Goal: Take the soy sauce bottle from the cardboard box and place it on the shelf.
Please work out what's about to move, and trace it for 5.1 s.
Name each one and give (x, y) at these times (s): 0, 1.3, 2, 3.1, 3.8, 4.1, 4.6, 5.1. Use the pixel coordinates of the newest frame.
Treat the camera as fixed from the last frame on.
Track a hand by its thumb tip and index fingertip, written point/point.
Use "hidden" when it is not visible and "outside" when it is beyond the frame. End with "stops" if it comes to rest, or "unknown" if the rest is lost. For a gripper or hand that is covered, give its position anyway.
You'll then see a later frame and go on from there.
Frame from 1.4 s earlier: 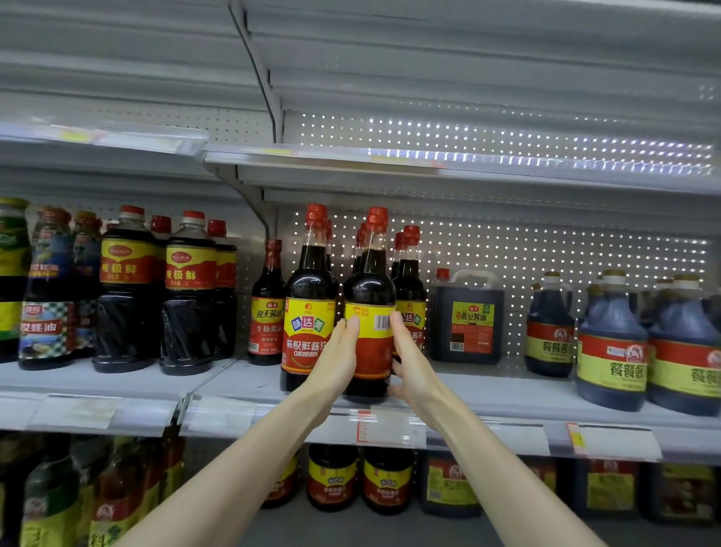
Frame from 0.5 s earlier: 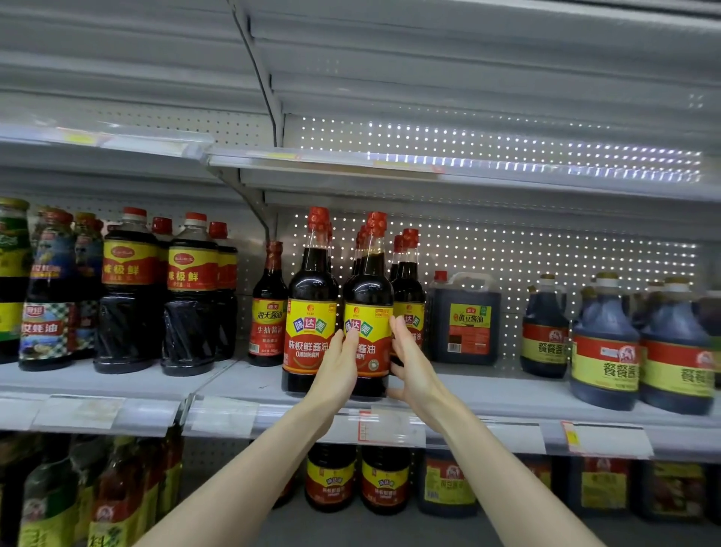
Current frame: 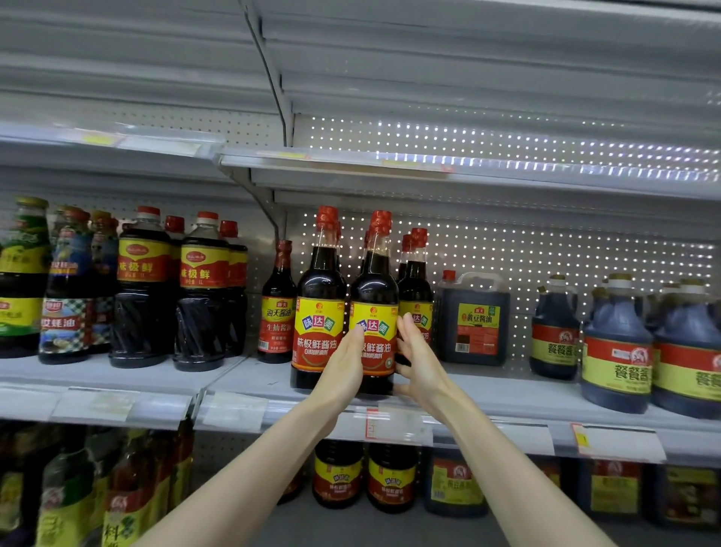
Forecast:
tall soy sauce bottle with red cap and yellow-red label: (374, 312) (372, 312) (372, 312) (357, 311) stops
left hand: (358, 322)/(373, 320) (356, 326)/(371, 331) (355, 326)/(370, 334) (362, 341)/(361, 334) outside outside outside outside
right hand: (400, 315)/(381, 322) (401, 315)/(384, 318) (399, 317)/(388, 317) (410, 329)/(407, 325) outside outside outside outside

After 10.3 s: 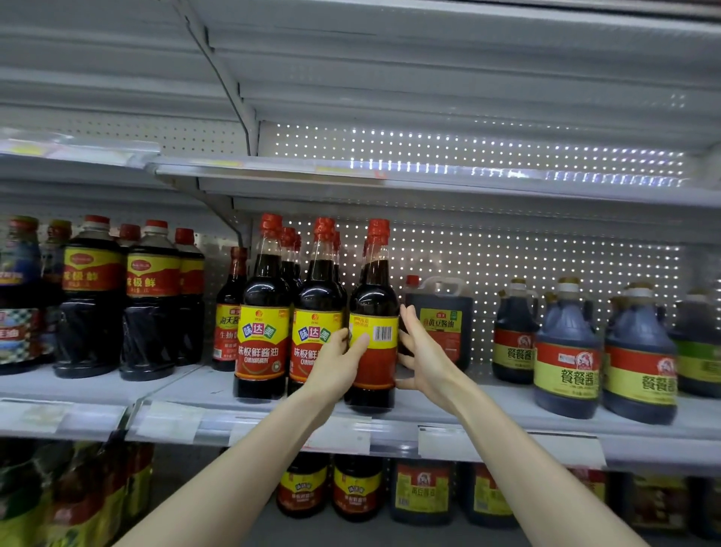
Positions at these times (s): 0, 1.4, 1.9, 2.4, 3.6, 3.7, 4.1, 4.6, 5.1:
left hand: (365, 329)/(356, 324) (363, 335)/(361, 331) (366, 341)/(356, 326) (358, 344)/(358, 334) (353, 346)/(364, 336) (353, 345)/(364, 338) (354, 344)/(367, 338) (354, 344)/(366, 338) (354, 346)/(372, 342)
right hand: (406, 306)/(389, 314) (388, 330)/(381, 323) (386, 336)/(391, 320) (388, 334)/(381, 327) (393, 333)/(381, 332) stops

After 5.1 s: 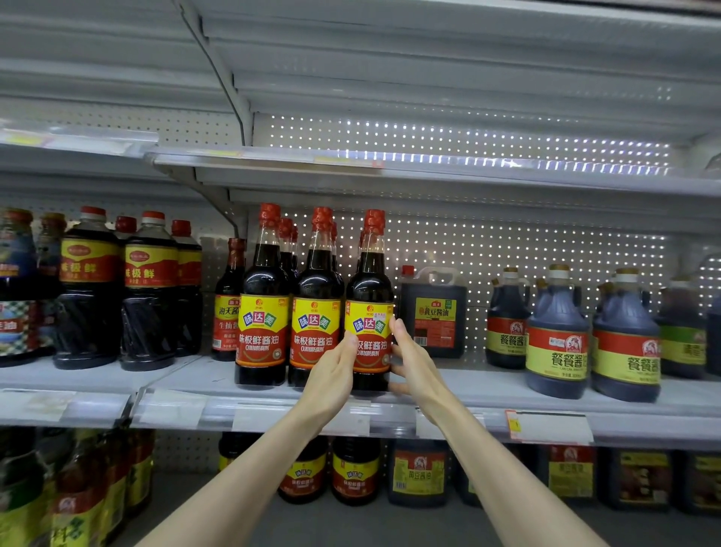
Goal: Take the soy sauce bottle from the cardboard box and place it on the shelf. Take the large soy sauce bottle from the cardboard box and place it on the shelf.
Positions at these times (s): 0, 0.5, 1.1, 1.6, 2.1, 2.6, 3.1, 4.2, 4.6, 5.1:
small soy sauce bottle with red neck and gold top: hidden hidden hidden hidden outside outside outside outside outside (561, 467)
left hand: (354, 330)/(371, 327) (356, 330)/(373, 331) (375, 348)/(366, 334) outside/(447, 515) outside outside outside outside outside outside/(551, 454)
right hand: (393, 318)/(379, 323) (390, 318)/(375, 323) (424, 341)/(420, 328) (518, 521)/(504, 514) outside outside outside outside outside (556, 365)/(562, 380)

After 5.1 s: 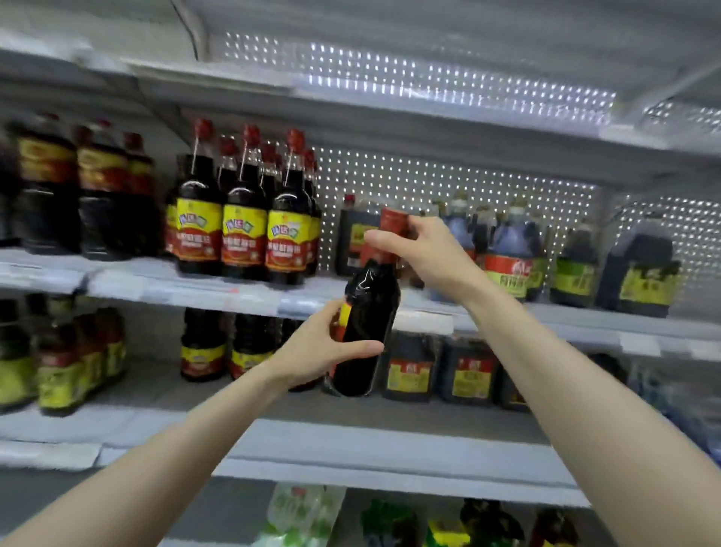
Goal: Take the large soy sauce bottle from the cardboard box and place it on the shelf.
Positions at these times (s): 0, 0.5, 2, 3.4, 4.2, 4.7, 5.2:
small soy sauce bottle with red neck and gold top: (368, 309) (263, 228) (122, 197) (137, 206) stops
left hand: (390, 345)/(370, 306) (281, 256)/(271, 229) (119, 210)/(121, 199) (117, 201)/(134, 196) (117, 205)/(134, 198) (113, 207)/(126, 195) (116, 214)/(122, 195)
right hand: (363, 234)/(374, 249) (242, 157)/(248, 162) (93, 148)/(115, 156) (125, 202)/(159, 198) (117, 195)/(151, 194) (127, 197)/(156, 196) (130, 197)/(159, 195)

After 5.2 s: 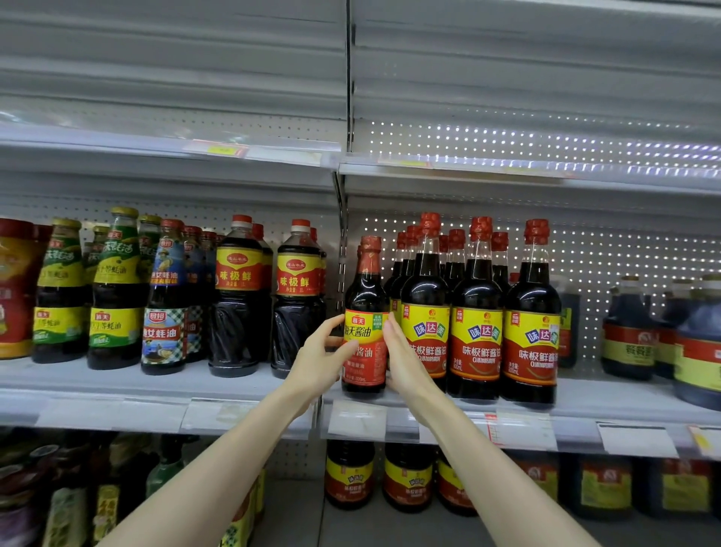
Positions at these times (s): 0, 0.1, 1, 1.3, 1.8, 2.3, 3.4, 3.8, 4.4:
left hand: (355, 336)/(348, 310) (356, 333)/(349, 307) (360, 340)/(350, 309) (361, 342)/(349, 308) (365, 344)/(353, 309) (367, 348)/(353, 312) (364, 350)/(349, 311) (365, 351)/(353, 311) (359, 336)/(336, 305)

